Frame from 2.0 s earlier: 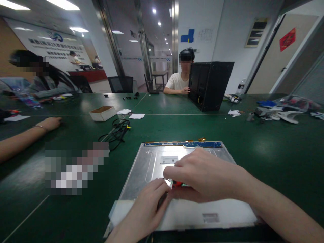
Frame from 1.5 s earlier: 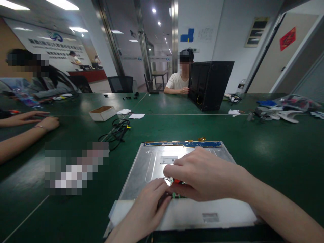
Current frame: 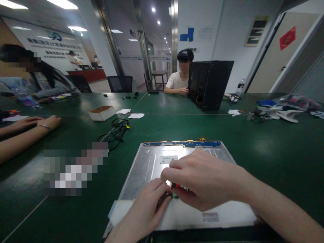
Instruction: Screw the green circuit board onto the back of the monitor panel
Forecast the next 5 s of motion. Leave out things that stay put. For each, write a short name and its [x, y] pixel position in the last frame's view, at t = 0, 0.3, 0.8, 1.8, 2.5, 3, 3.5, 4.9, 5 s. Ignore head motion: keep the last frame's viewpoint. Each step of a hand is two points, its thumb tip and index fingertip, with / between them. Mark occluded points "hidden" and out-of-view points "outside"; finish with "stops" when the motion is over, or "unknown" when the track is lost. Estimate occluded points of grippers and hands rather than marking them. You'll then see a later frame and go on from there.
right hand: [177, 190]/[173, 185] [173, 189]/[174, 183] [172, 188]/[174, 182] [170, 187]/[173, 183] [172, 186]/[174, 183] [176, 186]/[174, 182] [174, 187]/[172, 184] [175, 186]/[172, 182] [177, 184]/[173, 180]

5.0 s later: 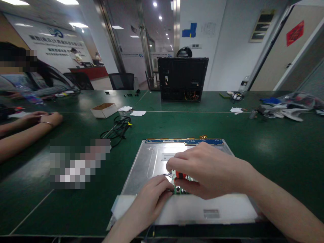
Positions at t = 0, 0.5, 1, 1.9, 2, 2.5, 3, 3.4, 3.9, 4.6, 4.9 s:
orange and black screwdriver: [180, 175] [181, 175] [179, 175] [179, 176] [179, 176] [178, 177] [178, 176] [178, 176] [182, 174] [190, 150] [195, 144]
left hand: [169, 192]/[176, 193] [169, 192]/[176, 194] [169, 192]/[176, 193] [168, 192]/[176, 191] [169, 191]/[176, 192] [170, 191]/[175, 192] [170, 191]/[177, 191] [170, 191]/[176, 191] [170, 192]/[177, 190] [167, 171]/[168, 169] [176, 154]/[176, 154]
right hand: [179, 180]/[176, 176] [180, 181]/[177, 176] [179, 179]/[175, 176] [174, 180]/[176, 175] [175, 182]/[175, 177] [176, 182]/[176, 179] [175, 181]/[174, 175] [175, 182]/[176, 175] [178, 180]/[180, 174] [187, 155]/[186, 151] [192, 150]/[193, 146]

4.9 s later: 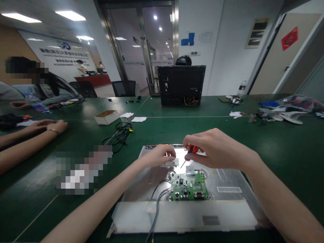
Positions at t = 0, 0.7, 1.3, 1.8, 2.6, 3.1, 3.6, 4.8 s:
orange and black screwdriver: [191, 151] [214, 143] [225, 139] [224, 140] [216, 137] [218, 146] [212, 140] [207, 148]
left hand: [174, 160]/[174, 160] [175, 155]/[174, 156] [200, 173]/[202, 173] [202, 172]/[203, 172] [202, 173]/[202, 172] [204, 175]/[204, 174] [200, 174]/[204, 174] [199, 173]/[202, 173]
right hand: [188, 157]/[189, 152] [211, 146]/[213, 141] [227, 133]/[229, 136] [225, 134]/[226, 136] [214, 127]/[217, 131] [224, 135]/[221, 132] [210, 137]/[214, 128] [203, 154]/[205, 138]

